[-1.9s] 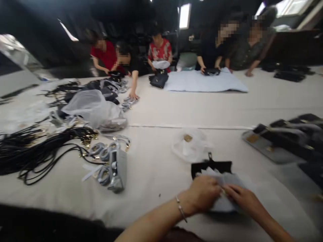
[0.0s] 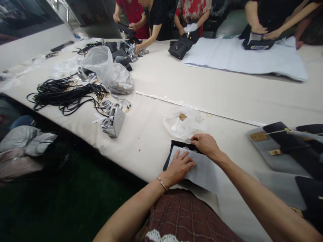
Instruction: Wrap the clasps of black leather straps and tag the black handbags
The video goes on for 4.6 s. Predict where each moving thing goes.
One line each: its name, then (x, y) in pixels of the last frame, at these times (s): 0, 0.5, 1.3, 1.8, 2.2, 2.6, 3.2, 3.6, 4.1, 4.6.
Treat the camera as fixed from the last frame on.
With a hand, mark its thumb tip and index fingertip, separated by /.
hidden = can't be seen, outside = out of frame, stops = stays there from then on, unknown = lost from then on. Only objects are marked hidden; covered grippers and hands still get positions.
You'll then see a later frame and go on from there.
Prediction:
black handbag with wrapped handle: (187, 163) (190, 164) (191, 166) (191, 166) (190, 167) (190, 169) (188, 168) (189, 168) (191, 166) (190, 169)
left hand: (189, 166)/(195, 165) (191, 169)/(189, 166) (193, 167)/(190, 166) (189, 166)/(188, 167) (185, 168)/(189, 166) (188, 177)/(192, 175) (187, 181)/(191, 180) (187, 178)/(194, 174) (189, 179)/(193, 176) (187, 178)/(191, 177)
right hand: (192, 142)/(191, 143) (195, 168)/(194, 164) (198, 168)/(196, 163) (194, 172)/(191, 168) (193, 176)/(189, 173) (192, 171)/(191, 169) (195, 169)/(193, 173) (195, 167)/(193, 167) (194, 169)/(193, 171) (194, 171)/(190, 172)

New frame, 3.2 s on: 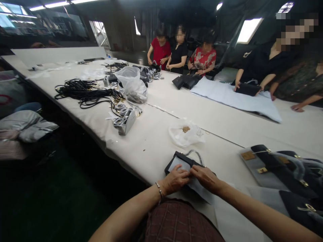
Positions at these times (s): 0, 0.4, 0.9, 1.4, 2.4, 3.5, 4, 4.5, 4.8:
black handbag with wrapped handle: (189, 171) (190, 172) (191, 171) (190, 173) (192, 173) (204, 157) (203, 158) (208, 159) (208, 159)
brown paper hang tag with string: hidden hidden hidden hidden hidden (186, 128) (185, 128) (174, 121) (173, 133)
left hand: (188, 181)/(191, 181) (188, 178)/(194, 175) (190, 179)/(193, 179) (188, 178)/(191, 180) (175, 152)/(174, 151) (184, 129)/(186, 130) (184, 126)/(184, 127) (173, 119)/(169, 122) (173, 128)/(166, 130)
right hand: (195, 172)/(193, 176) (195, 171)/(193, 171) (193, 173)/(193, 176) (194, 173)/(190, 175) (212, 162)/(210, 160) (217, 154)/(218, 150) (218, 157)/(221, 151) (209, 157)/(208, 157) (181, 136)/(180, 135)

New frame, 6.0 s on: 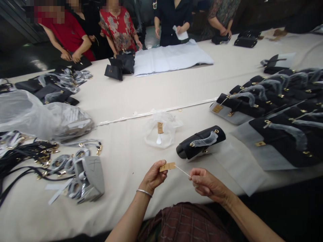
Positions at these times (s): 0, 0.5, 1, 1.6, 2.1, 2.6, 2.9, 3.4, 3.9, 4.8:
black handbag with wrapped handle: (201, 143) (201, 143) (201, 143) (201, 143) (201, 143) (201, 143) (201, 143) (200, 141) (197, 146) (218, 115)
brown paper hang tag with string: (168, 167) (183, 185) (188, 174) (194, 161) (191, 156) (190, 142) (185, 146) (171, 139) (178, 146) hidden
left hand: (166, 161)/(163, 163) (181, 177)/(176, 179) (196, 139)/(204, 137) (190, 138)/(191, 140) (189, 139)/(186, 141) (188, 158)/(191, 153) (185, 143)/(184, 146) (169, 135)/(169, 139) (174, 151)/(173, 156) (224, 117)/(207, 116)
right hand: (192, 179)/(192, 182) (212, 161)/(211, 164) (201, 144)/(201, 147) (199, 143)/(197, 144) (195, 152)/(194, 155) (193, 145)/(193, 149) (189, 148)/(187, 152) (189, 141)/(187, 140) (213, 137)/(206, 135) (258, 145)/(251, 138)

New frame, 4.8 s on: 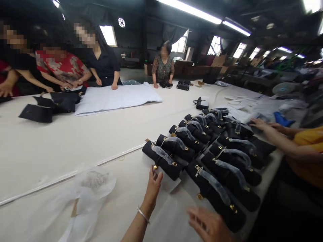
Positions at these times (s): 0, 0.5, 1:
black handbag with wrapped handle: (161, 161) (165, 145) (161, 149)
left hand: (162, 169)/(151, 165) (168, 151)/(159, 146) (169, 203)/(165, 184)
right hand: (192, 212)/(185, 203) (207, 210)/(203, 195) unknown

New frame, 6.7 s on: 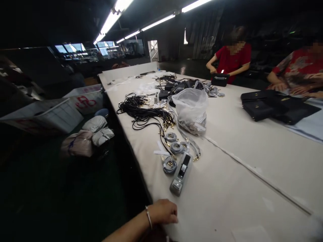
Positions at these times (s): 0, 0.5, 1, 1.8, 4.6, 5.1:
coiled plastic-wrapped strap: (170, 165) (169, 166) (171, 150) (185, 148) hidden hidden
coiled plastic-wrapped strap: (183, 146) (183, 146) (183, 146) (185, 153) hidden hidden
left hand: (175, 222)/(176, 219) (167, 164)/(166, 158) (167, 144)/(170, 139) (166, 133)/(169, 131) unknown

